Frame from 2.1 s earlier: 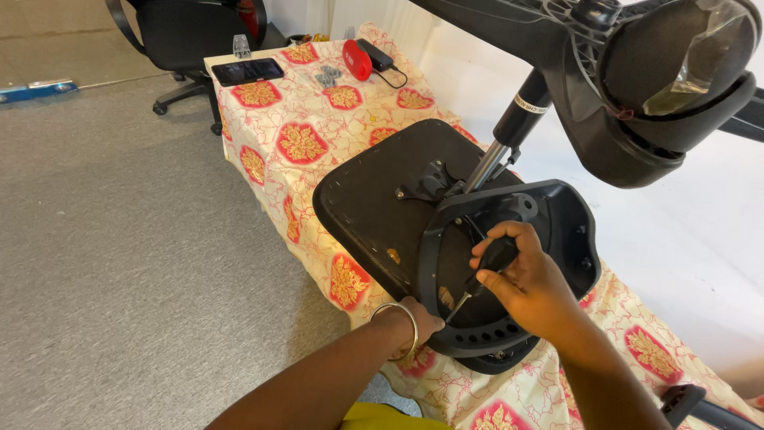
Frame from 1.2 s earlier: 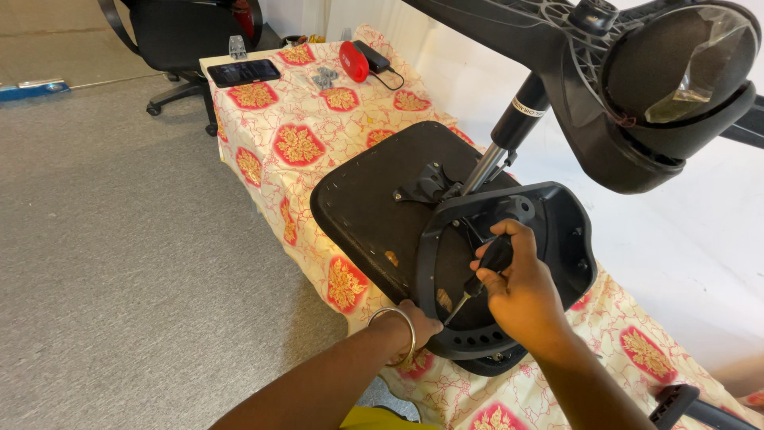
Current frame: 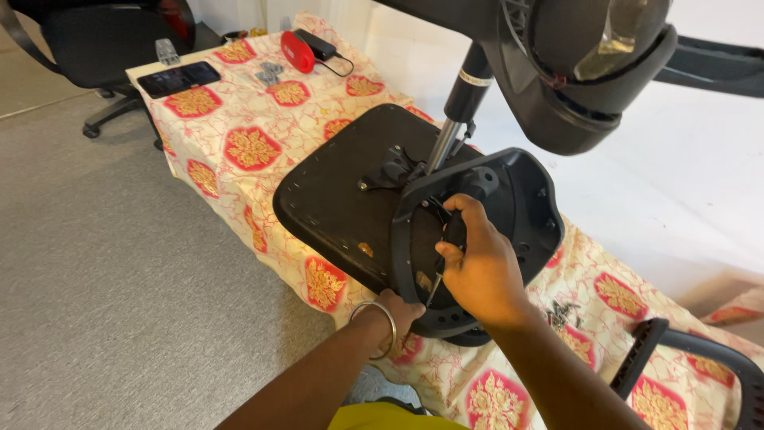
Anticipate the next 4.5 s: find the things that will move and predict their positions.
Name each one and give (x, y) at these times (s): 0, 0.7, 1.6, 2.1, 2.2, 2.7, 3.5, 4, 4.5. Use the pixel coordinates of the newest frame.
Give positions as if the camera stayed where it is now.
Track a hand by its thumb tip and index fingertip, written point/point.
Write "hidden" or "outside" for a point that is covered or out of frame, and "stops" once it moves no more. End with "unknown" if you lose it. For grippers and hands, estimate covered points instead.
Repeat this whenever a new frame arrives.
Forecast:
black-handled screwdriver: (445, 254) (492, 278) (544, 387) (513, 371) stops
black plastic loop armrest with holes: (480, 241) (480, 250) (474, 250) (481, 251) (482, 251) (478, 253) (466, 251) (474, 244) (451, 251)
small dark screw: hidden hidden hidden hidden hidden (541, 342) (511, 294) (473, 280) (468, 291)
left hand: (414, 317)/(419, 310) (424, 312)/(391, 308) (397, 294)/(381, 293) (436, 314)/(414, 315) (433, 315)/(414, 315) (421, 318)/(406, 318) (410, 316)/(394, 313) (446, 306)/(434, 266) (460, 306)/(446, 307)
right hand: (440, 243)/(449, 200) (491, 273)/(532, 233) (563, 376)/(575, 364) (563, 348)/(562, 342) (555, 349)/(554, 342) (545, 347)/(543, 343) (518, 299)/(515, 297) (478, 284)/(475, 282) (472, 297)/(471, 292)

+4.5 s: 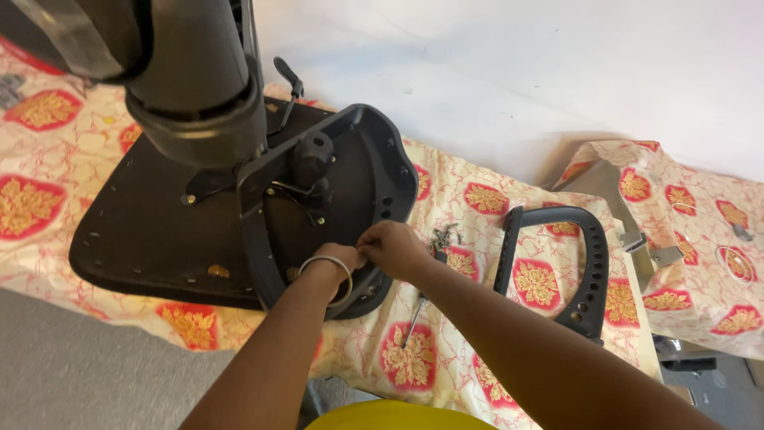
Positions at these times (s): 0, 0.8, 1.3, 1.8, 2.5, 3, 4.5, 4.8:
black-handled screwdriver: (425, 293) (425, 293) (425, 293) (425, 293) (425, 293) (433, 289) (404, 188) (401, 190)
small dark screw: (359, 247) (360, 257) (365, 256) (384, 254) (366, 254) hidden hidden hidden
right hand: (365, 252)/(363, 247) (363, 262)/(364, 254) (368, 263)/(366, 256) (391, 262)/(388, 258) (380, 262)/(369, 253) (425, 274)/(446, 249) (408, 193)/(429, 134) (403, 196)/(422, 136)

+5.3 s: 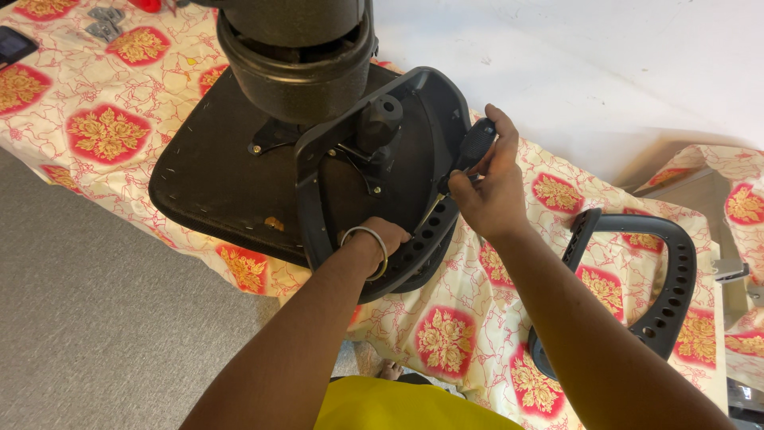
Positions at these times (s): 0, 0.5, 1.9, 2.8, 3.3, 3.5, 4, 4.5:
black-handled screwdriver: (460, 167) (459, 172) (429, 181) (415, 175) (419, 171) (417, 171) (415, 175) (417, 169)
left hand: (408, 235)/(390, 240) (409, 234)/(391, 239) (407, 235)/(391, 238) (392, 244)/(392, 242) (389, 242)/(389, 242) (395, 241)/(394, 244) (402, 240)/(399, 245) (404, 234)/(399, 243)
right hand: (462, 175)/(497, 109) (457, 181)/(493, 118) (425, 183)/(436, 115) (414, 179)/(412, 116) (415, 178)/(417, 111) (413, 183)/(423, 117) (412, 184)/(422, 119) (416, 179)/(425, 114)

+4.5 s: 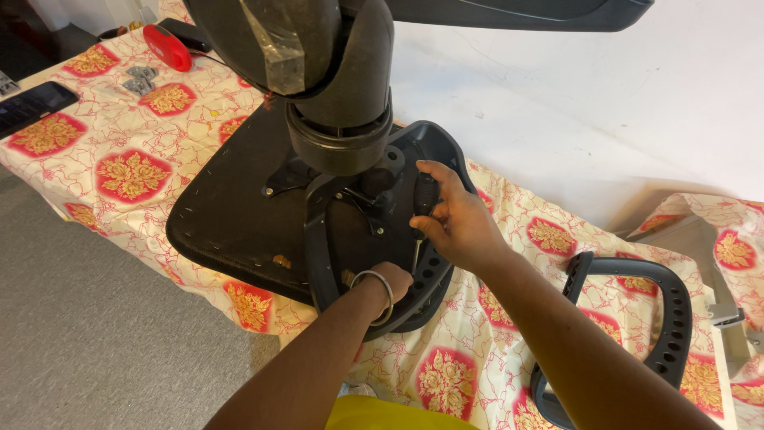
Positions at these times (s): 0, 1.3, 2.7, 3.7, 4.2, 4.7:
black-handled screwdriver: (421, 215) (420, 226) (423, 221) (443, 225) (423, 226) (425, 230)
left hand: (406, 278)/(401, 287) (397, 288)/(395, 293) (403, 295)/(400, 297) (405, 289)/(400, 302) stops
right hand: (420, 225)/(426, 168) (415, 230)/(420, 174) (421, 228)/(421, 170) (436, 232)/(445, 175) (425, 237)/(411, 194) (421, 242)/(404, 206)

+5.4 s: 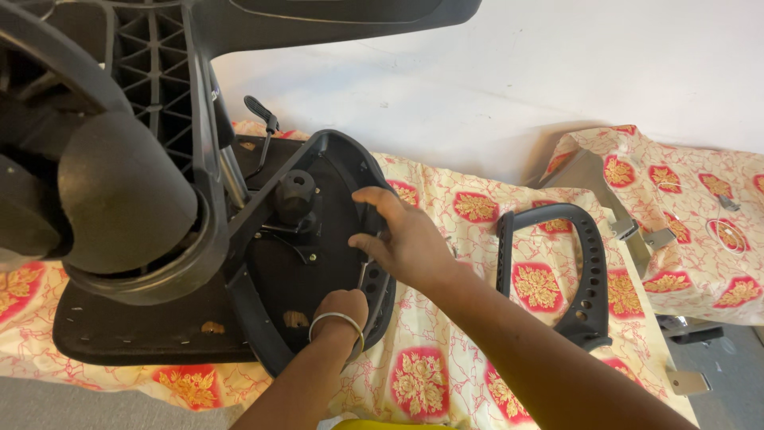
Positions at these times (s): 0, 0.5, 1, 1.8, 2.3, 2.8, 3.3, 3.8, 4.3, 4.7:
black-handled screwdriver: (368, 241) (368, 251) (346, 254) (361, 234) (358, 243) (356, 245) (356, 250) (353, 253) (353, 262) (345, 256)
right hand: (356, 248)/(361, 200) (365, 252)/(357, 205) (336, 262)/(324, 214) (351, 238)/(345, 186) (351, 249)/(339, 195) (340, 245)/(337, 194) (341, 257)/(333, 193) (341, 260)/(333, 211) (340, 260)/(331, 208) (342, 261)/(318, 223)

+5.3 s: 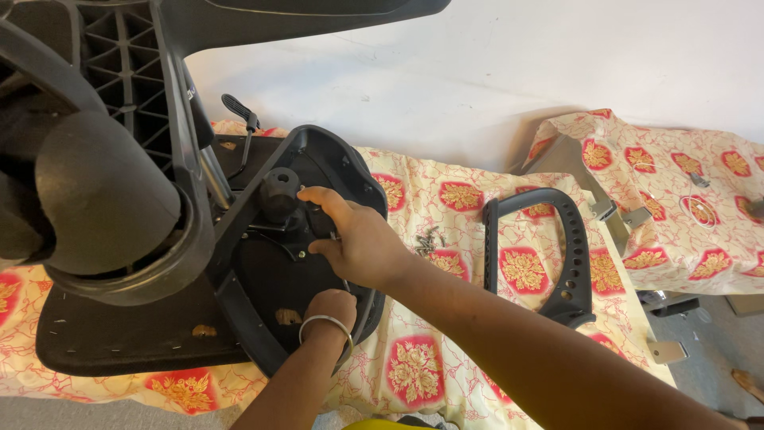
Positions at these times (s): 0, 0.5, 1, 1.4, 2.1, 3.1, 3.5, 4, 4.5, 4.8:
black-handled screwdriver: (338, 252) (337, 250) (337, 245) (334, 251) (353, 244) (352, 250) (348, 261) (332, 265) (338, 257) (344, 261)
left hand: (349, 296)/(346, 306) (349, 299)/(344, 310) (342, 301)/(341, 307) (339, 294)/(344, 305) (350, 296)/(342, 291) (390, 311)/(355, 305) (380, 318)/(354, 300) (381, 314)/(349, 304) stops
right hand: (313, 250)/(304, 189) (333, 258)/(309, 232) (329, 251)/(313, 217) (312, 258)/(316, 233) (314, 235)/(328, 245) (312, 239)/(322, 241) (309, 237)/(320, 264) (283, 234)/(307, 270) (307, 202)/(317, 239) (310, 228)/(300, 250)

